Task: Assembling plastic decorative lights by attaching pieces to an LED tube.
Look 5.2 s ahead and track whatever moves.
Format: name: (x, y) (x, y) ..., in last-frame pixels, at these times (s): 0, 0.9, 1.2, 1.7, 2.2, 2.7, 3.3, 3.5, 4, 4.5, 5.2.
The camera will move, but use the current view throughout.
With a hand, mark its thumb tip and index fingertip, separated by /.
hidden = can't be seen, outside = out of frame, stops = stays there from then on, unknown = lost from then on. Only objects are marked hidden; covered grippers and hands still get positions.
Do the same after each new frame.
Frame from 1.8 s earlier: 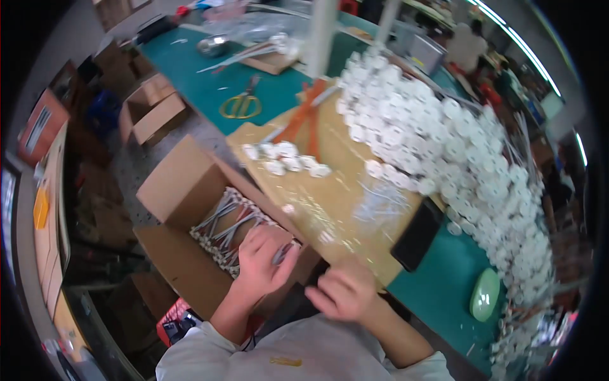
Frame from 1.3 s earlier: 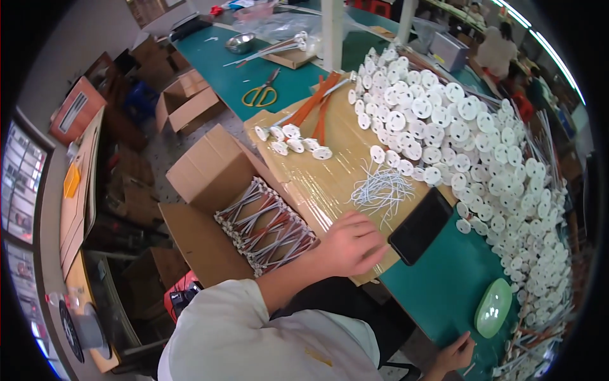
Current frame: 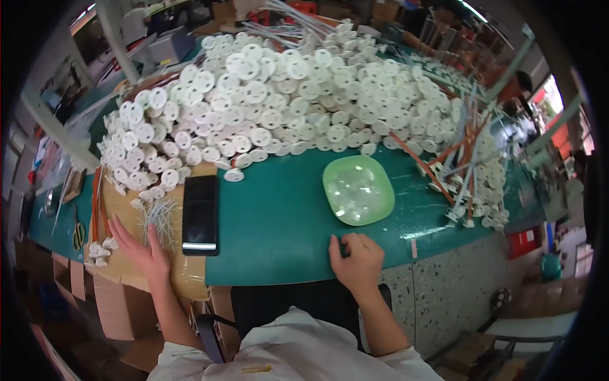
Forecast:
LED strip with round white base: (423, 169) (416, 161) (448, 148) (461, 135) (305, 112) (292, 93) (290, 111) (265, 116) (238, 116) (261, 115) (270, 130)
green bowl of clear plastic pieces: (359, 190) (359, 190) (359, 190) (359, 190) (359, 190) (359, 190) (359, 190) (359, 190) (352, 193) (346, 198) (346, 198)
left hand: (147, 228)/(114, 219) (297, 245)/(298, 242) (314, 212)/(314, 208) (321, 215)/(325, 207) (297, 204)/(308, 175) (289, 175)/(304, 151) (284, 175)/(301, 150) (276, 175)/(272, 133) (284, 179)/(293, 159) (299, 185)/(305, 165) (302, 194)/(313, 176)
right hand: (337, 238)/(345, 245) (438, 186)/(442, 181) (449, 176)/(452, 172) (451, 134)/(450, 131) (314, 129)/(316, 123) (299, 183)/(293, 174) (304, 181)/(304, 175) (312, 170)/(315, 159) (382, 173)/(384, 171) (332, 209)/(327, 198) (342, 188)/(340, 184)

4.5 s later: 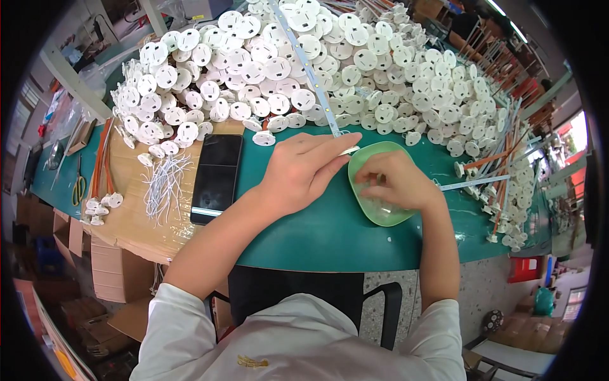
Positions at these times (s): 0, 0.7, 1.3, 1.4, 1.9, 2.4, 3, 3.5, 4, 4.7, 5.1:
LED strip with round white base: (309, 71) (315, 90) (305, 81) (305, 83) (294, 78) (295, 78) (230, 112) (245, 144) (252, 147) (185, 86) (141, 114)
left hand: (341, 160)/(354, 136) (343, 170)/(360, 152) (348, 174)/(356, 146) (350, 175)/(356, 146) (346, 169)/(354, 146) (345, 170)/(350, 151) (329, 156)/(342, 118) (338, 180)/(344, 133) (338, 184)/(341, 139) (306, 156)/(307, 115) (82, 176)/(82, 182)
right hand: (367, 194)/(364, 180) (383, 172)/(381, 167) (376, 157)/(367, 141) (369, 158)/(359, 144) (362, 165)/(356, 149) (366, 173)/(363, 167) (378, 157)/(378, 154) (365, 171)/(368, 168) (360, 177)/(361, 171) (378, 163)/(375, 160) (367, 153)/(369, 154)

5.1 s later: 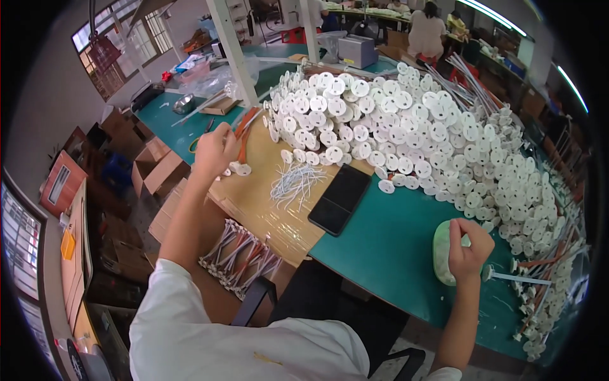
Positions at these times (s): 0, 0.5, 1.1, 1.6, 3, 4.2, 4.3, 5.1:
LED strip with round white base: (316, 122) (266, 123) (231, 126) stops
LED strip with round white base: (519, 278) (519, 278) (532, 270) (468, 153) (410, 151) (358, 145) (356, 145) (375, 193)
green bowl of clear plastic pieces: (453, 252) (453, 252) (453, 252) (453, 252) (453, 252) (401, 247) stops
left hand: (231, 133)/(228, 137) (233, 145)/(226, 141) (443, 245)/(447, 238) (432, 204)/(443, 212) (429, 205)/(443, 187) (435, 200)/(433, 184) (435, 205)/(431, 188) (432, 233)/(443, 202)
right hand: (457, 222)/(457, 223) (480, 300)/(477, 302) (498, 276)/(507, 267) (447, 222)/(454, 213) (472, 228)/(474, 218) (415, 242)/(418, 234) (408, 249)/(409, 241) (448, 229)/(454, 222)

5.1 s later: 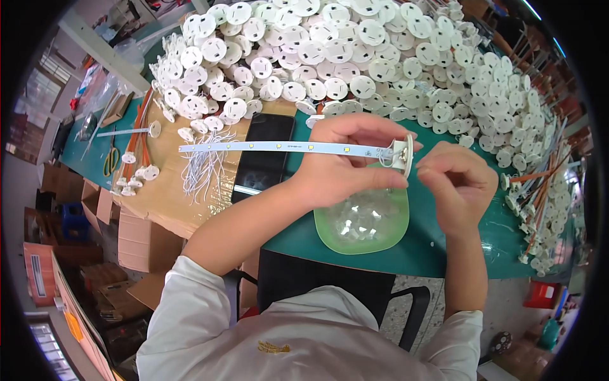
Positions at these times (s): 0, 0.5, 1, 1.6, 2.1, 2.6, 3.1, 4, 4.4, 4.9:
LED strip with round white base: (127, 131) (127, 131) (127, 131) (127, 131) (127, 131) (127, 131) (133, 117) (137, 128) stops
LED strip with round white base: (295, 147) (295, 135) (275, 155) (280, 139) (106, 149) (136, 142) hidden hidden hidden hidden
LED strip with round white base: hidden hidden hidden hidden hidden hidden hidden (552, 214) (543, 180) (559, 138)
left hand: (396, 183)/(402, 134) (391, 180)/(396, 131) (390, 183)/(394, 141) (395, 182)/(402, 141) (132, 132)/(137, 132) (139, 136)/(132, 142) (167, 128)/(161, 114) (261, 134)/(256, 94) (362, 153)/(363, 145) (358, 148)/(353, 149)
right hand: (420, 171)/(426, 162) (409, 173)/(412, 162) (407, 169)/(411, 167) (411, 170)/(412, 168) (407, 133)/(409, 128) (548, 323)/(544, 322) (556, 327)/(548, 322) (554, 290)/(547, 282) (512, 189)/(518, 186) (521, 137)/(535, 121)

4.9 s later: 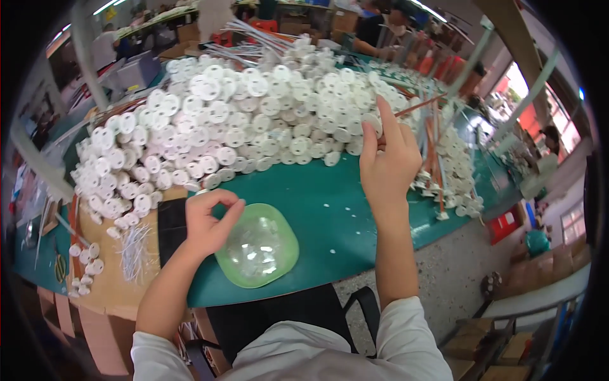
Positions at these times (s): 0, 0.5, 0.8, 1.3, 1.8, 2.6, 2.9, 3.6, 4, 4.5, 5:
LED strip with round white base: (407, 111) (248, 111) (230, 125) (227, 142) (182, 146) (192, 155) (161, 203) (185, 209) (189, 212) (178, 212) (181, 213)
left hand: (242, 204)/(239, 207) (243, 199)/(256, 172) (248, 208)/(268, 184) (244, 205)/(256, 172) (239, 186)/(232, 167) (249, 193)/(239, 174) (246, 204)/(241, 173) (246, 246)/(248, 198) (250, 250)/(253, 201) (253, 242)/(249, 195) (255, 244)/(252, 198)
right hand: (371, 133)/(379, 114) (263, 204)/(263, 188) (270, 208)/(264, 195) (266, 202)/(260, 193) (260, 247)/(250, 241) (263, 232)/(261, 228) (261, 233)/(252, 230) (260, 224)/(260, 218) (262, 226)/(262, 220) (261, 226)/(258, 220) (266, 226)/(265, 221)

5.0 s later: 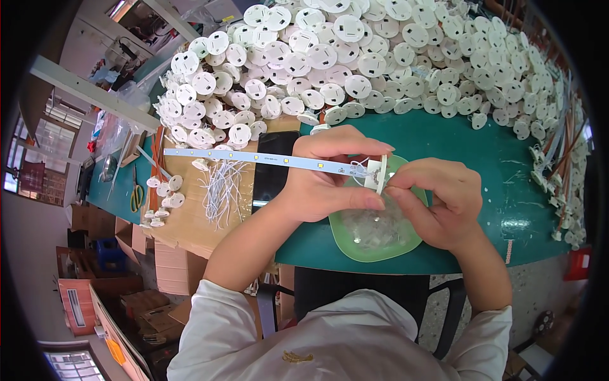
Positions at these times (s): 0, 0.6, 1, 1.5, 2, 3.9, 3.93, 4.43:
LED strip with round white base: (278, 160) (273, 162) (269, 147) (275, 147) (182, 78) (141, 176) stops
LED strip with round white base: hidden hidden hidden hidden hidden (504, 91) (487, 82) (425, 72)
left hand: (379, 214)/(386, 149) (381, 202)/(382, 146) (367, 169)/(369, 127) (374, 174)/(376, 131) (344, 132)/(329, 89) (399, 156)/(388, 156) (405, 162)/(400, 156) (405, 166)/(416, 137)
right hand: (395, 190)/(398, 184) (391, 180)/(392, 177) (384, 167)/(378, 162) (385, 162)/(380, 163) (419, 132)/(420, 123) (508, 141)/(514, 133) (488, 138)/(494, 125) (409, 157)/(414, 146)

